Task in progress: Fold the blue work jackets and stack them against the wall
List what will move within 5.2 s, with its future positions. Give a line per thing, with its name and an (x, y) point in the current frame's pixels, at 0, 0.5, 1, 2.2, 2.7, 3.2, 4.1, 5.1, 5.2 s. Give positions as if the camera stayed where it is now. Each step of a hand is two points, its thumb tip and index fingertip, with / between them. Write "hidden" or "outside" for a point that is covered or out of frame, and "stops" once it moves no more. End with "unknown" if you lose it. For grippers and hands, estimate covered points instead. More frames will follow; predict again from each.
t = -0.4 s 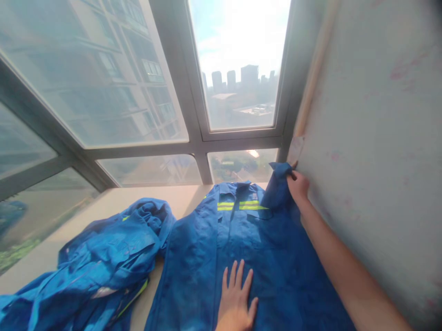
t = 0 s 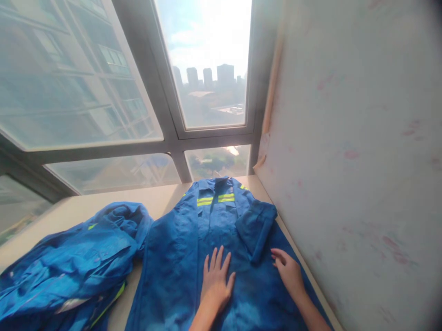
blue work jacket with yellow reflective stripes: (220, 248) (221, 250) (224, 253) (226, 258) (224, 257) (224, 260) (222, 257) (221, 245) (221, 245)
left hand: (231, 274)/(233, 254) (232, 274)/(232, 254) (230, 272)/(232, 254) outside (266, 309)/(247, 285) outside (261, 297)/(262, 270) (236, 260)/(237, 246) (232, 247)/(232, 234)

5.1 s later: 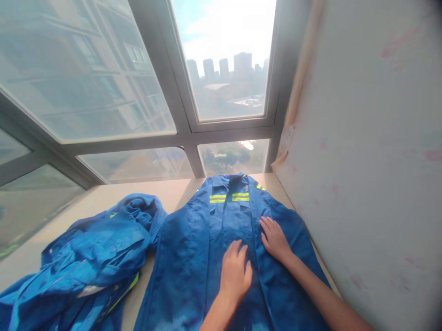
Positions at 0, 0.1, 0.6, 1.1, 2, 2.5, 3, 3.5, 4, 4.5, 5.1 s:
left hand: (247, 264)/(249, 248) (243, 249)/(243, 235) (241, 221)/(238, 208) (240, 230)/(238, 216) (239, 229)/(238, 217) (239, 229)/(238, 217) (233, 214)/(232, 201) (232, 210)/(228, 200) (230, 207)/(228, 199) (220, 195)/(221, 191) (227, 194)/(229, 189)
right hand: (264, 235)/(258, 222) (265, 236)/(258, 223) (268, 237)/(261, 225) (268, 246)/(264, 236) (236, 188)/(238, 183) (232, 197)/(231, 196) stops

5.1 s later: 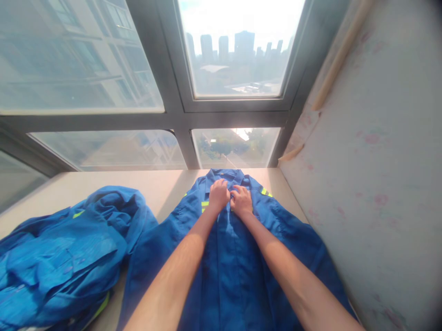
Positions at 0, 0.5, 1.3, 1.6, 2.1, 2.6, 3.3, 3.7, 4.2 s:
blue work jacket with yellow reflective stripes: (229, 250) (228, 252) (230, 251) (231, 251) (232, 254) (230, 281) (230, 281) (230, 281) (233, 277)
left hand: (225, 191)/(227, 185) (234, 207)/(236, 198) (234, 208)/(236, 199) (234, 208)/(236, 199) (234, 208)/(236, 199) (235, 247)/(236, 230) (183, 326)/(185, 293) outside/(216, 309) outside

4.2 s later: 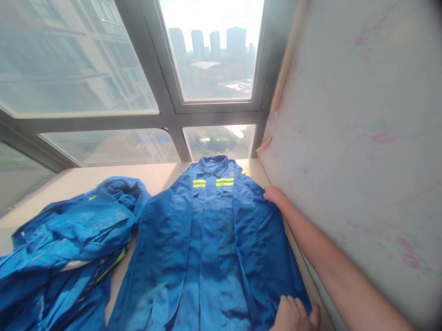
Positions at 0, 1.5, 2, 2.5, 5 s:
blue work jacket with yellow reflective stripes: (214, 232) (205, 235) (208, 229) (207, 230) (215, 235)
left hand: (308, 320)/(314, 308) (219, 322)/(216, 317) unknown
right hand: (261, 192)/(264, 187) (226, 195)/(221, 194) (220, 193)/(218, 194) (220, 196)/(218, 195) (208, 198)/(199, 197)

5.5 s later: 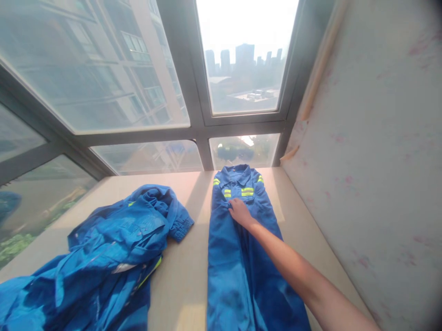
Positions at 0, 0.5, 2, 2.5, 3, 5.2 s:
blue work jacket with yellow reflective stripes: (243, 241) (241, 237) (241, 237) (241, 237) (241, 237) (250, 256)
right hand: (230, 208)/(228, 203) (227, 217)/(224, 207) (212, 202)/(215, 191) (230, 212)/(234, 200) (244, 236)/(242, 220) (281, 214)/(281, 209)

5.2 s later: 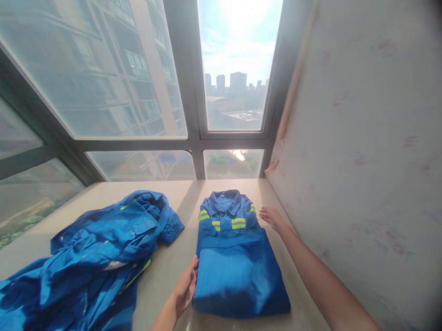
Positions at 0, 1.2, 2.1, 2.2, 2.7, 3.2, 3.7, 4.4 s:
left hand: (201, 256)/(212, 260) (196, 299)/(196, 305) (218, 261)/(220, 243) (219, 259)/(220, 242) (218, 267)/(220, 249) (197, 285)/(197, 269) (196, 268)/(192, 269) (207, 257)/(208, 255)
right hand: (262, 216)/(263, 213) (272, 275)/(273, 268) (246, 257)/(241, 241) (246, 257)/(242, 239) (251, 262)/(245, 246) (271, 300)/(261, 282) (264, 250)/(265, 242) (260, 250)/(258, 244)

